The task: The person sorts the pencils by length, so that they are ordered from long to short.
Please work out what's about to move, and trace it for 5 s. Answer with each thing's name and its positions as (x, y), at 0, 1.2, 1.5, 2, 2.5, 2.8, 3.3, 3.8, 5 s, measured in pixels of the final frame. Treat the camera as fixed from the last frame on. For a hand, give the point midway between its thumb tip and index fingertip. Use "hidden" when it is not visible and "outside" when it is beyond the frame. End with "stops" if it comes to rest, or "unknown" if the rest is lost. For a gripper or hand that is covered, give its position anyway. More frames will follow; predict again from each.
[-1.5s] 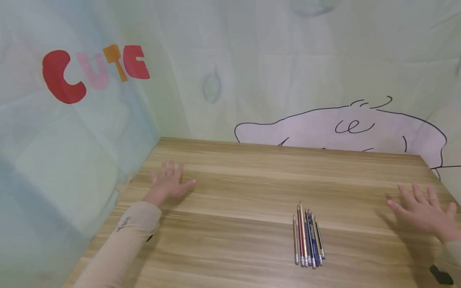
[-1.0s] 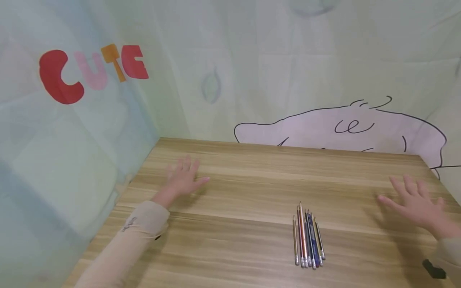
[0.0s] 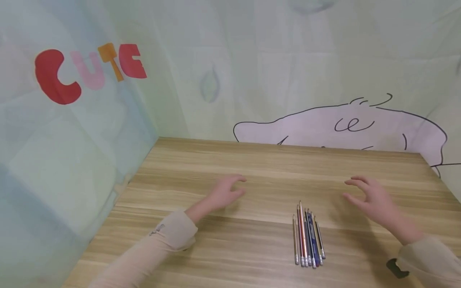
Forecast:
left hand: (238, 184) (287, 227) (288, 227) (289, 220) (291, 222) (292, 224) (292, 226) (290, 222) (287, 217)
right hand: (333, 189) (294, 214) (293, 215) (293, 212) (291, 211) stops

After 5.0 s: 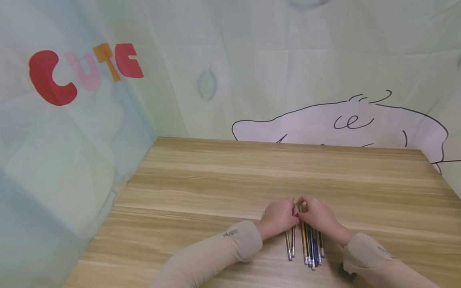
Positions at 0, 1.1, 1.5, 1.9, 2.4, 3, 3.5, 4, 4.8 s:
yellow pencil: (303, 231) (304, 230) (306, 227) (308, 219) (307, 202) (298, 188) (287, 185) (272, 181) (257, 183)
dark red striped pencil: (294, 229) (291, 228) (292, 225) (291, 216) (285, 201) (282, 192) (269, 188) (251, 185) (237, 188)
left hand: (285, 216) (287, 216) (289, 212) (286, 200) (278, 186) (274, 179) (260, 173) (242, 171) (228, 176)
right hand: (287, 209) (289, 206) (291, 203) (296, 196) (297, 182) (289, 171) (279, 167) (263, 164) (249, 168)

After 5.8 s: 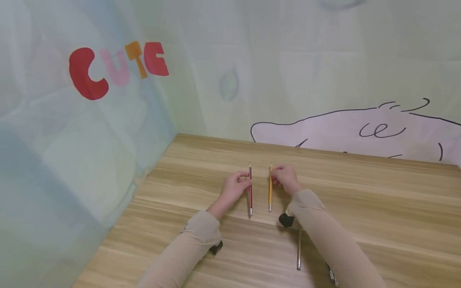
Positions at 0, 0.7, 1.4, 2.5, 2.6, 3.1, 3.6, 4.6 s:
dark red striped pencil: (251, 190) (249, 189) (246, 189) (256, 190) (257, 190) (264, 189) (273, 189) (277, 190)
left hand: (242, 178) (240, 178) (238, 178) (247, 177) (249, 177) (255, 177) (264, 176) (269, 180)
right hand: (262, 174) (261, 175) (261, 175) (262, 175) (263, 175) (269, 174) (278, 174) (297, 181)

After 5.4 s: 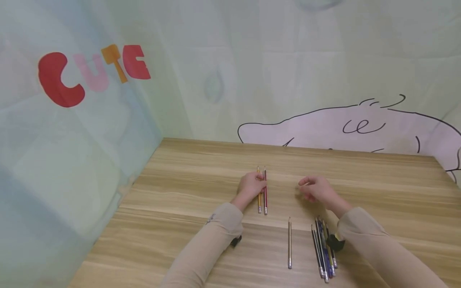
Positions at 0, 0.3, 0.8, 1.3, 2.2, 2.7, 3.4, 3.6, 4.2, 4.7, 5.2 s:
dark red striped pencil: (265, 190) (265, 191) (264, 191) (264, 190) (281, 192) (281, 193) (272, 191) stops
right hand: (290, 186) (288, 186) (282, 186) (282, 187) (278, 188) (271, 189) (261, 185) (260, 186) (259, 187) (260, 188) (269, 187)

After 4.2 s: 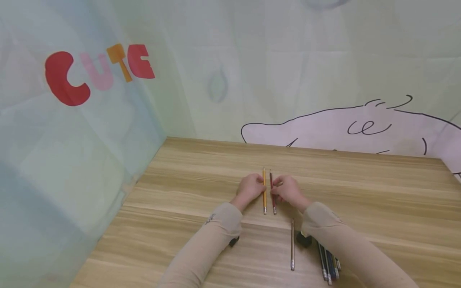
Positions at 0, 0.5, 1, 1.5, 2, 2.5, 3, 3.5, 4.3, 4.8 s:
left hand: (256, 184) (256, 184) (256, 184) (259, 183) (267, 188) (276, 198) (286, 208) (293, 218) (299, 226) (303, 230)
right hand: (262, 188) (263, 189) (272, 188) (292, 189) (310, 197) (320, 211) (324, 224) (322, 231) (320, 235) (319, 237)

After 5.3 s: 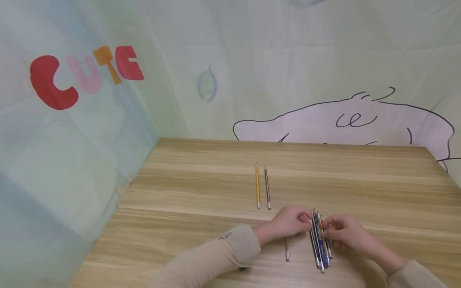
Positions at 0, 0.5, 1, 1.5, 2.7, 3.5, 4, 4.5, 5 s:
short black pencil: (313, 244) (313, 244) (313, 244) (311, 245) (309, 245) (309, 248) (309, 248) (309, 248) (300, 247)
long black pencil: (317, 242) (317, 242) (318, 243) (317, 242) (315, 242) (313, 240) (313, 237) (313, 237) (309, 235)

